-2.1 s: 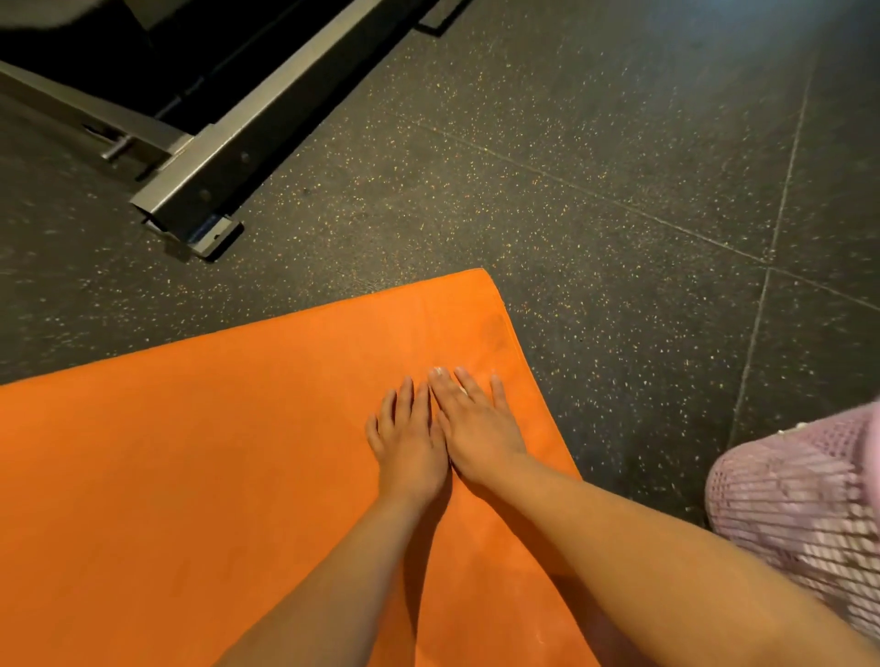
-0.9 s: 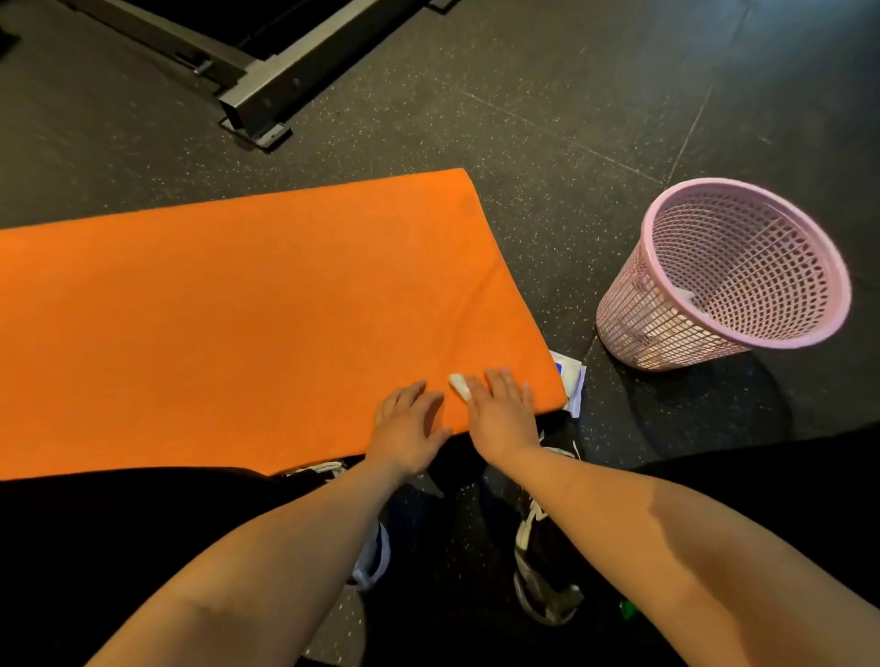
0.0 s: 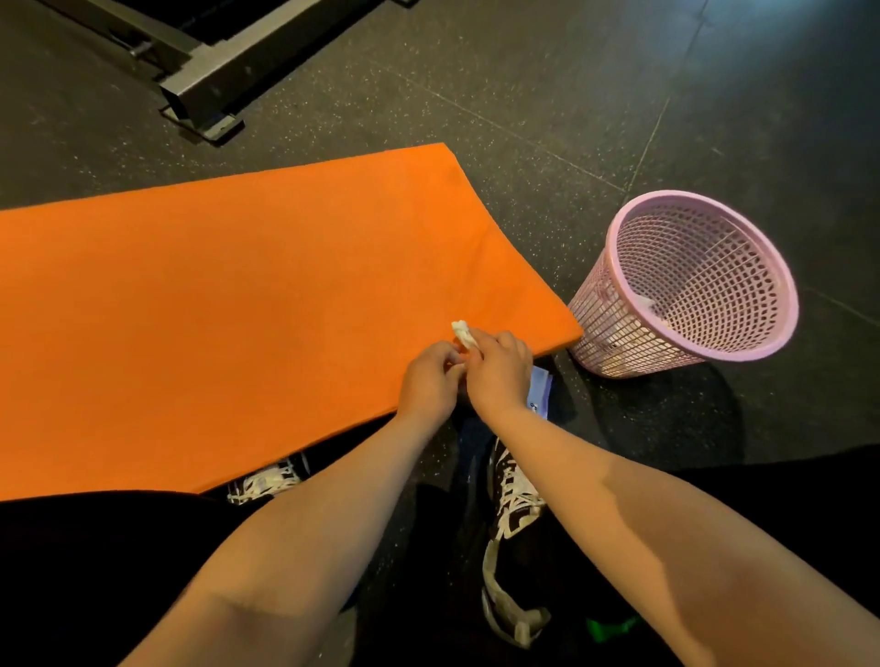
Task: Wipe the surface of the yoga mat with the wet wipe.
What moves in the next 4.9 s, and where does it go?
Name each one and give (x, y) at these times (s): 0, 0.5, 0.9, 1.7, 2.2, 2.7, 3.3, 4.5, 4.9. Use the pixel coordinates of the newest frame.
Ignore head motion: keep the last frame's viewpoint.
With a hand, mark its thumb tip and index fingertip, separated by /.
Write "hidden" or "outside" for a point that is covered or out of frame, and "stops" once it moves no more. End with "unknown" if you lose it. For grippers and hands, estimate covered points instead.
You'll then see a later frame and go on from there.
white wet wipe: (463, 334) (464, 375) (468, 373) (432, 365) (440, 370) (447, 379) (418, 374) (372, 380) (388, 394)
orange yoga mat: (254, 314) (263, 316) (271, 320) (257, 319) (256, 319) (257, 317) (251, 321) (231, 324) (219, 324)
left hand: (460, 365)/(460, 370) (458, 366)/(457, 346) (460, 371)/(464, 343) (423, 381)/(423, 363) (427, 382)/(434, 365) (441, 394)/(443, 370) (429, 396)/(424, 371) (390, 407)/(386, 382) (395, 435)/(403, 398)
right hand: (477, 344)/(474, 326) (472, 380)/(465, 357) (485, 375)/(485, 357) (472, 393)/(476, 359) (472, 392)/(476, 359) (463, 399)/(464, 363) (454, 399)/(452, 373) (443, 403)/(449, 370) (435, 416)/(436, 382)

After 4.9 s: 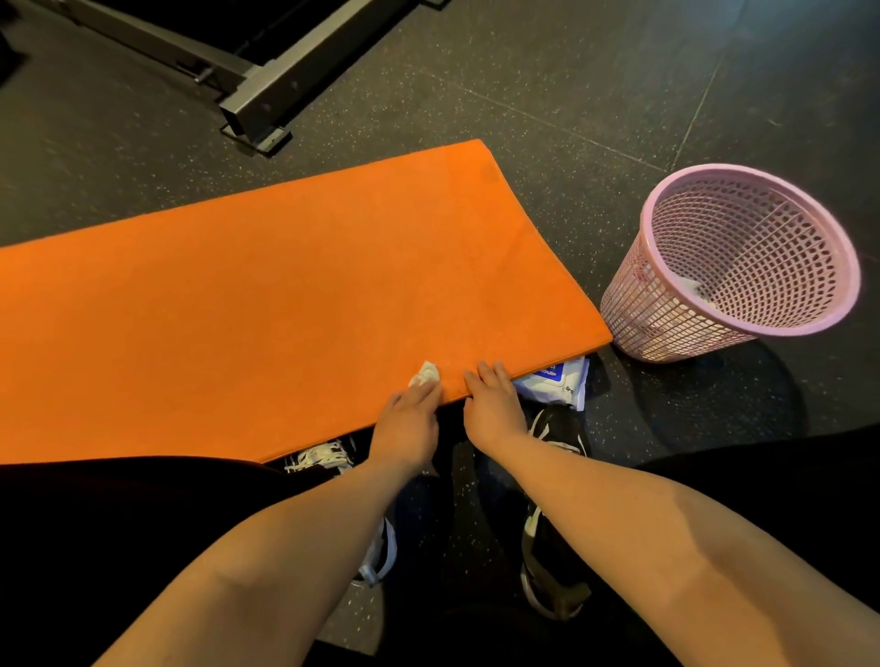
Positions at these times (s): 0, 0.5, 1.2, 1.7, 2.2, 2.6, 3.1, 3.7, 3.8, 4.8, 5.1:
white wet wipe: (425, 375) (433, 373) (439, 382) (453, 375) (451, 370) (456, 381) (457, 384) (469, 370) (467, 370) (433, 351) (439, 327)
left hand: (432, 413)/(439, 379) (432, 374)/(437, 367) (413, 354)/(419, 349) (441, 373)/(440, 356) (437, 385)/(445, 352) (438, 377)/(442, 365) (450, 364)/(450, 359) (451, 366)/(455, 354) (448, 360)/(452, 357) (421, 351)/(414, 333) (419, 350)/(413, 333)
right hand: (470, 397)/(470, 365) (454, 383)/(452, 357) (474, 388)/(453, 375) (469, 373)/(466, 362) (465, 370)/(463, 354) (484, 381)/(457, 370) (482, 382)/(453, 358) (494, 364)/(483, 346) (489, 359)/(479, 353) (445, 357)/(431, 328) (451, 343)/(449, 308)

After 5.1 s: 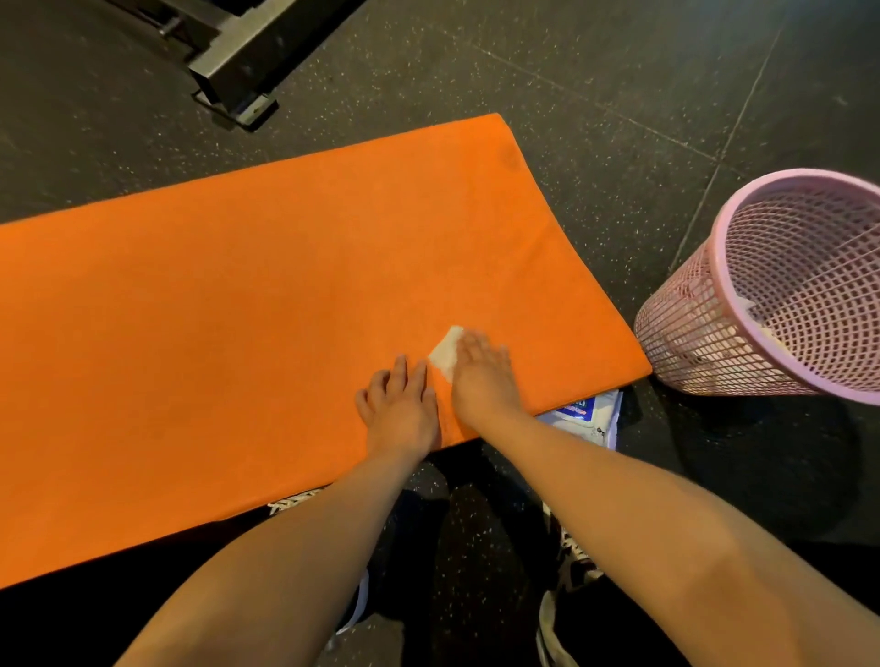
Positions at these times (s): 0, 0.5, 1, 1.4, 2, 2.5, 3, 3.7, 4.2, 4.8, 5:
white wet wipe: (450, 352) (426, 376) (441, 387) (442, 401) (456, 375) (432, 364) (422, 352) (451, 359) (442, 396) (447, 411) (448, 409)
orange yoga mat: (268, 337) (268, 337) (268, 337) (268, 337) (268, 337) (268, 337) (268, 337) (268, 337) (268, 337) (268, 337) (224, 341)
left hand: (427, 384)/(419, 359) (408, 391)/(405, 363) (425, 409)/(419, 377) (425, 418)/(423, 384) (422, 413)/(425, 381) (416, 386)/(420, 358) (409, 382)/(407, 352) (412, 392)/(410, 363) (421, 423)/(413, 391) (419, 436)/(419, 426) (422, 429)/(422, 430)
right hand: (464, 373)/(462, 330) (434, 399)/(431, 359) (438, 415)/(438, 377) (440, 430)/(439, 392) (456, 403)/(464, 362) (435, 390)/(437, 352) (423, 374)/(420, 343) (452, 382)/(457, 348) (440, 419)/(443, 384) (449, 433)/(446, 402) (444, 429)/(445, 400)

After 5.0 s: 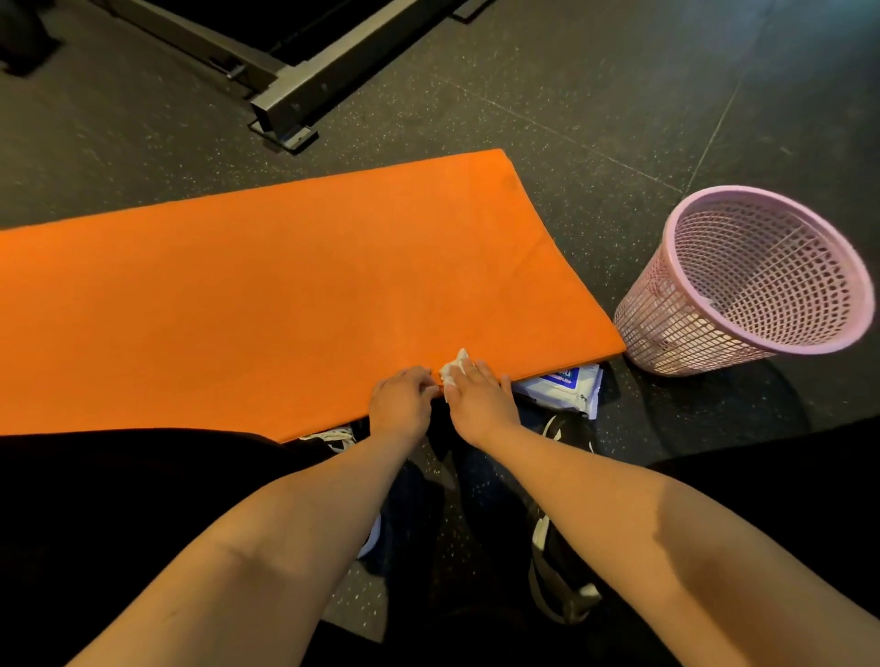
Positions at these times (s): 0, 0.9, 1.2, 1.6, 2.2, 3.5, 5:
white wet wipe: (455, 367) (482, 384) (460, 384) (457, 370) (480, 319) (467, 345) (476, 301)
orange yoga mat: (275, 303) (284, 308) (305, 324) stops
left hand: (433, 383)/(433, 385) (453, 406)/(449, 388) (446, 397)/(447, 377) (441, 389)/(449, 371) (441, 359)/(440, 340) (457, 366)/(456, 345) (447, 336)/(449, 315)
right hand: (452, 380)/(453, 363) (482, 396)/(482, 376) (465, 401)/(461, 371) (461, 391)/(457, 363) (485, 341)/(489, 311) (477, 367)/(468, 336) (476, 316)/(478, 295)

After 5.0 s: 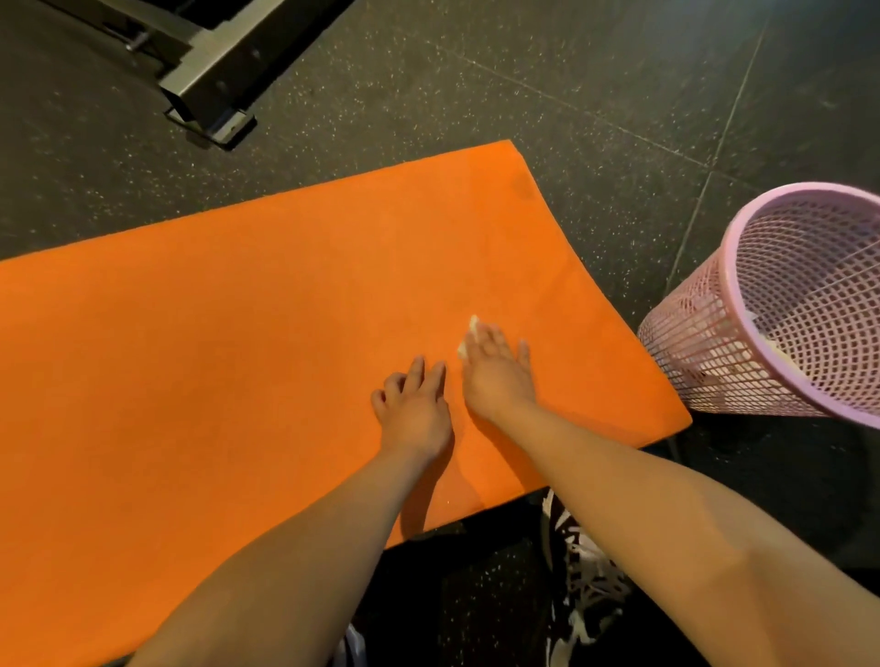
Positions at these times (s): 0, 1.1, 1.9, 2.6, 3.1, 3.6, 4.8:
white wet wipe: (470, 337) (477, 309) (476, 264) (461, 261) (442, 251) (429, 252) (435, 229)
left hand: (437, 391)/(438, 359) (420, 353)/(419, 324) (415, 315)/(407, 282) (412, 301)/(408, 275) (418, 287)/(415, 262) (415, 283)/(411, 257) (416, 240)/(408, 215)
right hand: (471, 359)/(472, 327) (467, 327)/(478, 302) (478, 290)/(480, 255) (464, 287)/(460, 252) (437, 281)/(441, 245) (431, 285)/(421, 246) (459, 241)/(449, 214)

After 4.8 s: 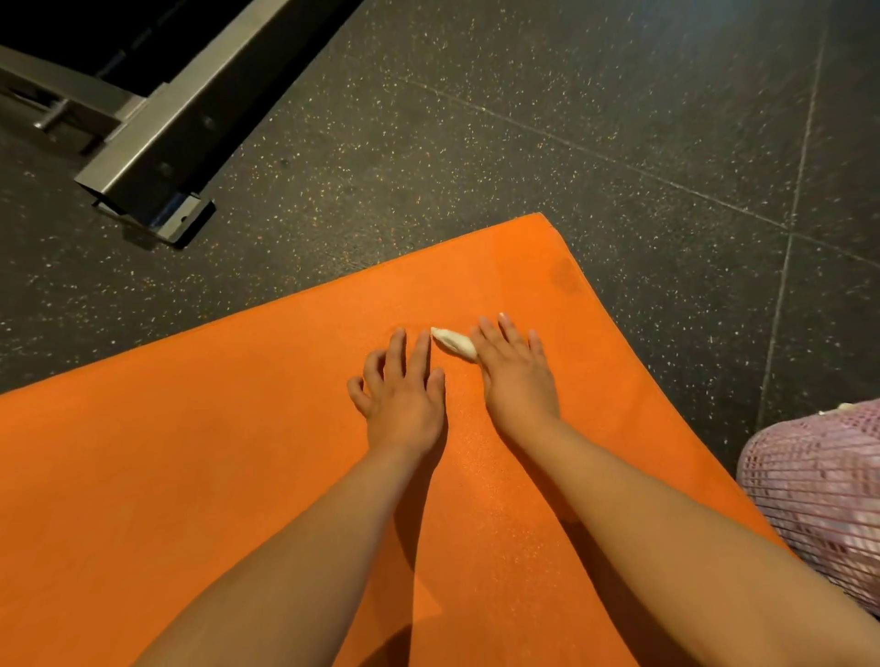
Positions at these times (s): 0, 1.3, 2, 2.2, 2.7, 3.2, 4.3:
white wet wipe: (457, 344) (492, 293) (450, 272) (434, 261) (443, 237) (408, 308) outside
left hand: (435, 369)/(421, 332) (425, 364)/(411, 328) (422, 314)/(409, 281) (424, 310)/(410, 275) (422, 308)/(409, 274) (409, 341)/(398, 304) outside
right hand: (489, 360)/(474, 323) (491, 341)/(492, 293) (470, 313)/(457, 264) (444, 306)/(442, 255) (458, 281)/(447, 236) (431, 348)/(408, 311) outside

